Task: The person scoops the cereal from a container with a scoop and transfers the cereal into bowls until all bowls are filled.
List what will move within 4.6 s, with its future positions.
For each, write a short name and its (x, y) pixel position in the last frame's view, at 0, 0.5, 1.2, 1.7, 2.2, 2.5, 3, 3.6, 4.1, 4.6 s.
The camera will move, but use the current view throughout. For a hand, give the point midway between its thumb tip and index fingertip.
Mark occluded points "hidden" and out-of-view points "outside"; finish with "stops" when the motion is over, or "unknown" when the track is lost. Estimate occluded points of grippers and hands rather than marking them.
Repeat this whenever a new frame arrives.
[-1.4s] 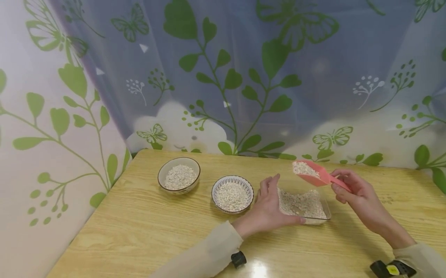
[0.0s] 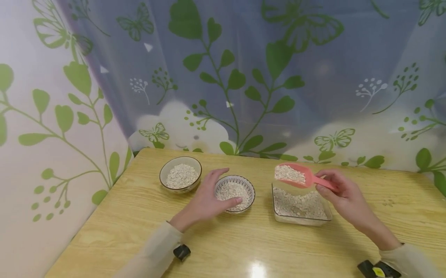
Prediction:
pink plastic scoop: (301, 177) (281, 174) (256, 182) (252, 181) (253, 177) (253, 181) (266, 177) (292, 179) (310, 191) (314, 201)
right hand: (311, 181) (290, 177) (269, 180) (261, 183) (263, 182) (263, 184) (277, 178) (301, 181) (318, 189) (318, 196)

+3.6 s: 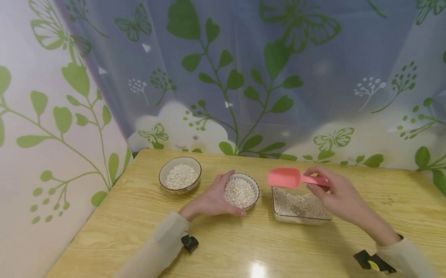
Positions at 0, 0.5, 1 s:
pink plastic scoop: (291, 178) (310, 191) (313, 200)
right hand: (301, 180) (317, 188) (317, 195)

